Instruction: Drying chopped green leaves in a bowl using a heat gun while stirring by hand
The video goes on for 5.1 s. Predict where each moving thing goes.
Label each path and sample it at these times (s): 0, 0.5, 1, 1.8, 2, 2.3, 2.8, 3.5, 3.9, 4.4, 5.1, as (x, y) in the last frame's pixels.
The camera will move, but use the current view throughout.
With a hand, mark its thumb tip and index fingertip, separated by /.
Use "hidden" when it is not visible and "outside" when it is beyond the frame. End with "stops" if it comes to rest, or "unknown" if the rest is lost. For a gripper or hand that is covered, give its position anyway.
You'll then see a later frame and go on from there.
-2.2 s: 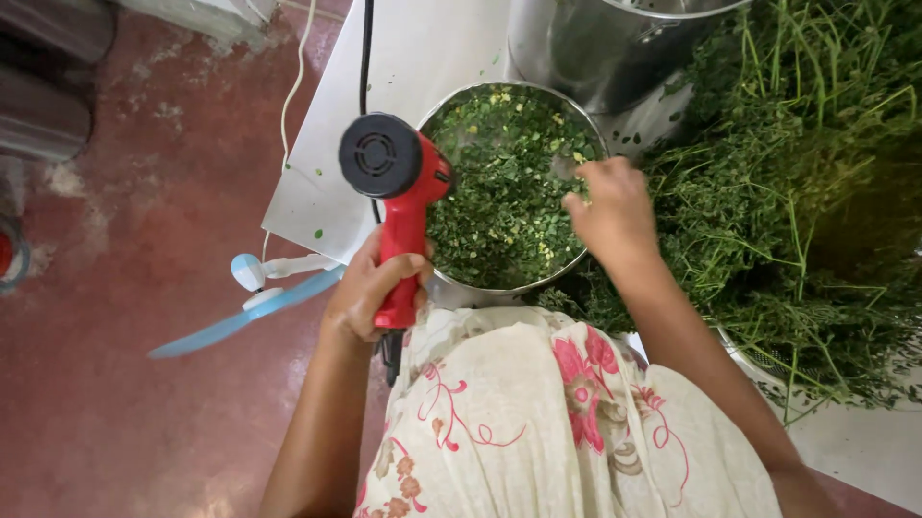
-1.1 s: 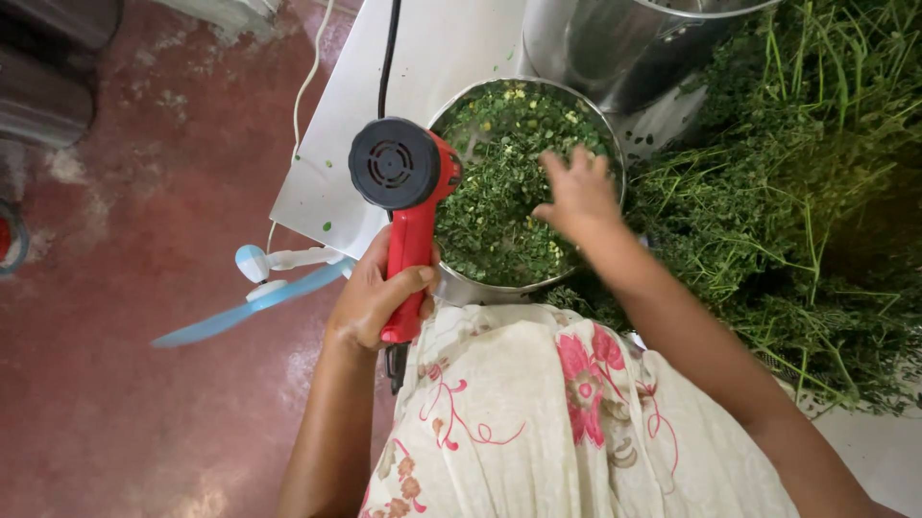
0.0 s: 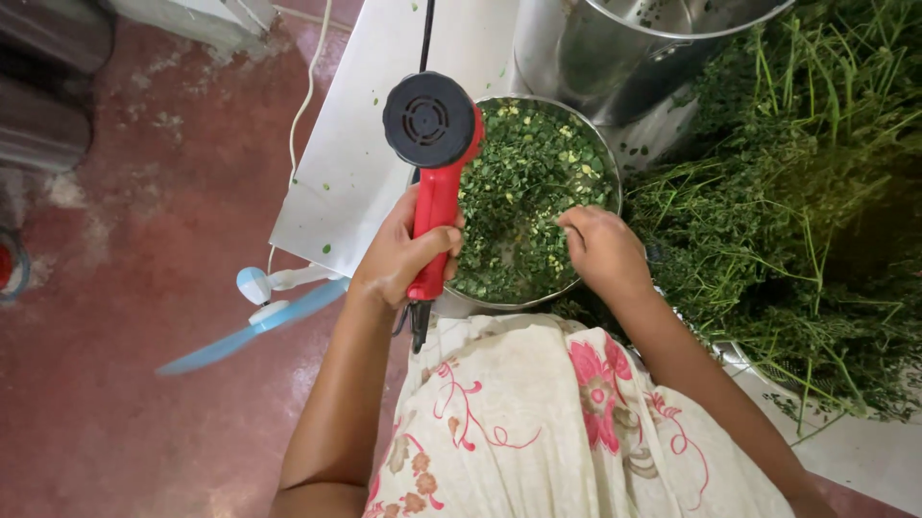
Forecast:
red and black heat gun: (439, 161) (458, 136) (465, 115) (497, 117) (488, 120) (451, 162) (447, 177) (567, 197) (529, 242) (501, 274) (508, 277)
left hand: (461, 230)/(457, 200) (476, 203)/(472, 178) (480, 195)/(478, 159) (512, 202)/(508, 164) (504, 204)/(497, 171) (473, 228)/(463, 201) (473, 246)/(466, 224) (553, 277)/(560, 240) (505, 321)/(519, 291) (479, 351)/(493, 315) (487, 357)/(499, 317)
right hand: (567, 231)/(560, 228) (581, 230)/(569, 228) (586, 227)/(575, 221) (594, 231)/(586, 225) (607, 221)/(599, 210) (618, 216)/(613, 198) (624, 212)/(619, 189) (698, 203)/(691, 177) (664, 203)/(658, 184) (642, 215)/(630, 204) (645, 221)/(634, 211)

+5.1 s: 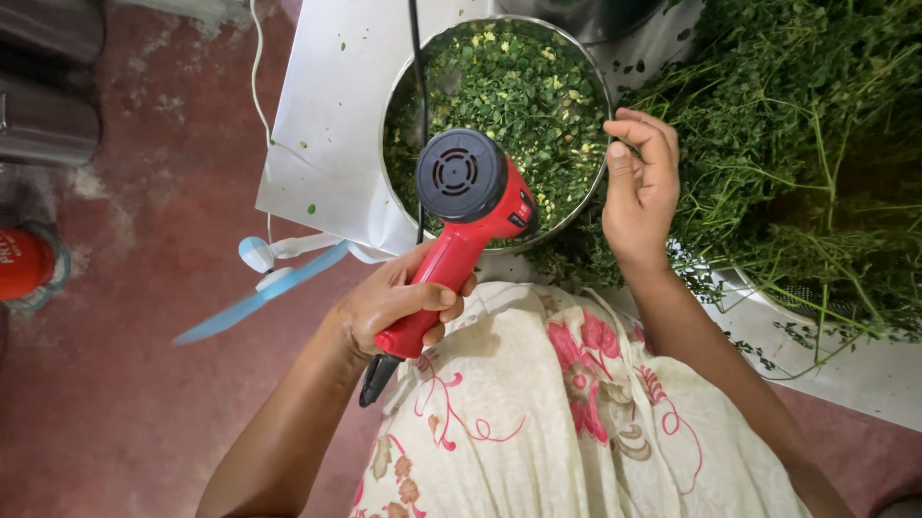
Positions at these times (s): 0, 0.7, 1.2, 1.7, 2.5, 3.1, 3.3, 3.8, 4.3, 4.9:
red and black heat gun: (474, 216) (457, 224) (159, 179) (58, 238) (13, 298) (6, 291) (4, 278) outside outside outside
chopped green leaves: (504, 115) (504, 115) (504, 115) (475, 130) (429, 150) (444, 135) (442, 135) (437, 133) (440, 131) (447, 136)
left hand: (454, 300)/(471, 260) (450, 313)/(466, 267) (257, 359)/(284, 222) (195, 342)/(179, 253) (172, 371)/(149, 274) (156, 367)/(134, 279) (148, 355)/(131, 263) (122, 339)/(113, 240) (105, 336)/(110, 236) (95, 348)/(101, 245)
right hand: (623, 140)/(611, 130) (615, 146)/(606, 134) (578, 154)/(572, 142) (519, 221)/(528, 184) (461, 140)/(458, 106) (441, 147)/(433, 124) (419, 176)/(432, 150) (405, 130)/(436, 123) (394, 134)/(427, 137) (394, 132)/(430, 141)

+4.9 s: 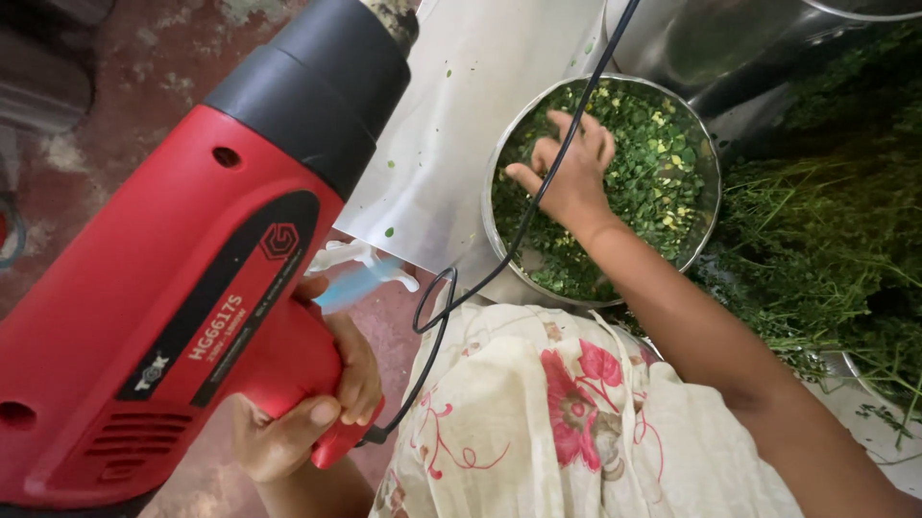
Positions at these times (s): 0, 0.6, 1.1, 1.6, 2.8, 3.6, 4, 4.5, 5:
red and black heat gun: (194, 288) (192, 287) (208, 274) (241, 271) (565, 411) (539, 452) (562, 439) (696, 308) (740, 290)
chopped green leaves: (611, 190) (607, 184) (611, 185) (599, 186) (678, 223) stops
left hand: (329, 408)/(324, 280) (329, 406)/(325, 281) (338, 397)/(331, 273) (344, 406)/(353, 292) outside/(611, 419) outside/(592, 450) outside/(625, 437) (748, 441)/(684, 353) (738, 412)/(698, 340)
right hand: (508, 168)/(542, 181) (503, 204)/(503, 185) (503, 232)/(500, 189) (574, 178)/(591, 141) (679, 253)/(675, 243) (670, 383)/(644, 373) (640, 363)/(636, 375) (668, 453)/(636, 427) (678, 472)/(666, 464)

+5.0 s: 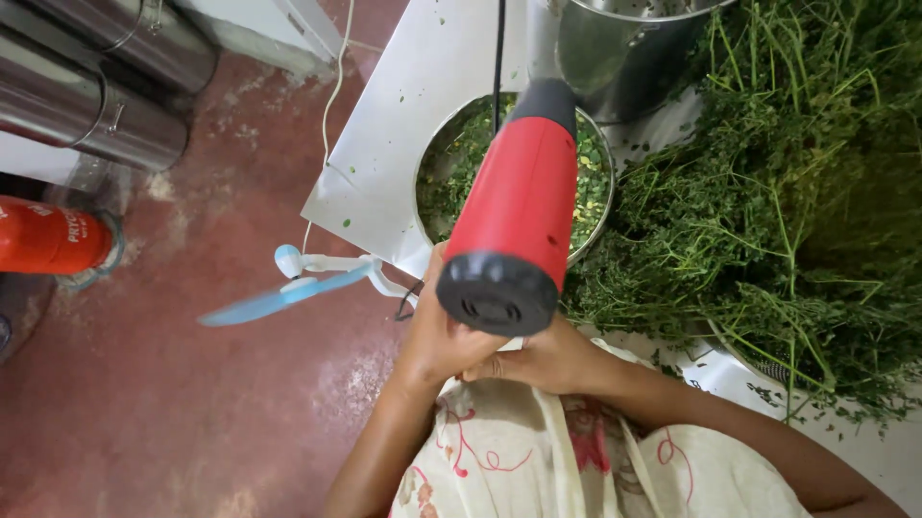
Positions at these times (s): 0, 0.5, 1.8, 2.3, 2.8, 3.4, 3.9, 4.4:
red and black heat gun: (519, 216) (551, 196) (370, 231) (424, 222) (428, 208) (451, 190) (442, 191) (419, 190)
chopped green leaves: (464, 165) (464, 165) (464, 165) (464, 165) (464, 165) (464, 165) (464, 165) (491, 188)
left hand: (519, 319)/(486, 256) (356, 295)/(343, 241) (425, 312)/(423, 293) (411, 282)/(446, 277) (454, 284)/(458, 262) (454, 234)/(486, 229) (448, 245)/(473, 234) (449, 257)/(452, 238)
right hand: (475, 372)/(465, 365) (486, 306)/(483, 280) (481, 312)/(483, 303) (505, 318)/(504, 305) (529, 275)/(527, 262) (609, 183)/(618, 158) (589, 171)/(602, 154) (542, 210)/(549, 134)

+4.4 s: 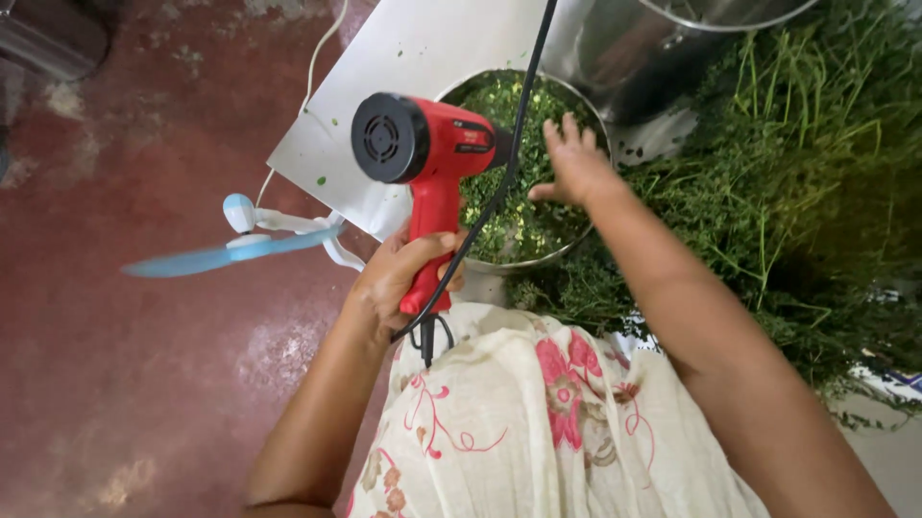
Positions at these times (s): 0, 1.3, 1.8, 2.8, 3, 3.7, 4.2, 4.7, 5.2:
red and black heat gun: (432, 163) (467, 157) (482, 154) (498, 154) (478, 173) (373, 154) (373, 131) (373, 122) (419, 96)
chopped green leaves: (521, 176) (598, 154) (598, 154) (598, 154) (598, 154) (505, 131) (520, 107) (508, 69) (534, 100)
left hand: (456, 240)/(457, 219) (459, 244)/(473, 219) (471, 241)/(484, 228) (491, 241)/(498, 222) (469, 251)/(476, 241) (384, 234)/(391, 218) (387, 217)/(394, 198) (390, 208)/(403, 181) (423, 179)/(439, 158)
right hand: (531, 201)/(549, 125) (616, 162)/(615, 157) (638, 153)/(635, 147) (625, 168)/(619, 159) (595, 172)/(601, 162) (537, 181)/(542, 168) (480, 214)/(474, 165) (482, 198)/(481, 153) (523, 225)/(518, 208)

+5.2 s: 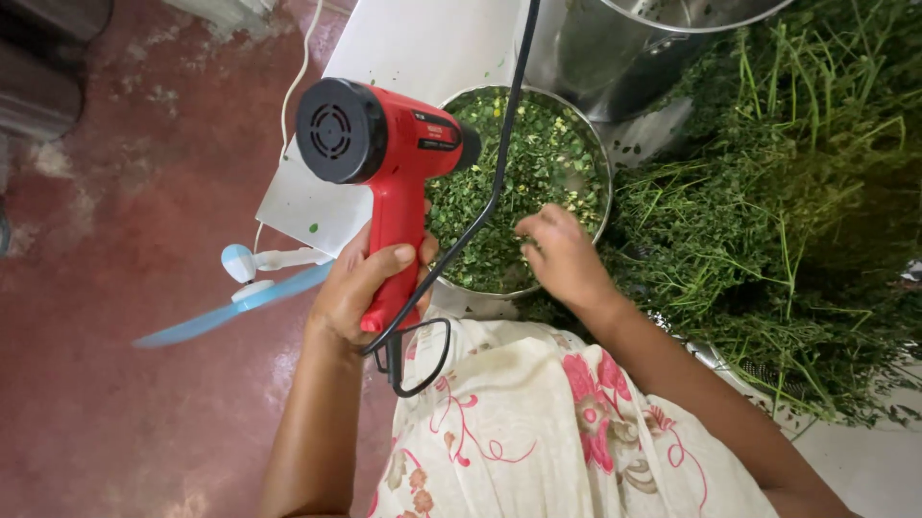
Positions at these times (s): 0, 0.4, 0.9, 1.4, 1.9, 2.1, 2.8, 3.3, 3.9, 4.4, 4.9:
red and black heat gun: (393, 163) (425, 183) (508, 194) (502, 164) (509, 161) (516, 162) (522, 153) (523, 145) (523, 143) (524, 142) (453, 127)
chopped green leaves: (516, 184) (573, 208) stops
left hand: (412, 252)/(425, 218) (430, 270)/(445, 248) (501, 271)/(511, 255) (504, 245)/(511, 221) (510, 243)/(517, 220) (516, 244)/(525, 220) (531, 230)/(539, 214) (534, 221)/(541, 208) (533, 217)/(539, 200) (535, 221)/(537, 193) (479, 202)/(473, 182)
right hand: (524, 250)/(517, 234) (578, 224)/(557, 209) (665, 188)/(678, 173) (673, 191)/(679, 172) (683, 189)/(680, 153) (682, 189)/(683, 151) (682, 190)/(681, 153) (682, 188)/(682, 154) (671, 185)/(673, 151) (670, 186)/(668, 153) (657, 183)/(653, 152)

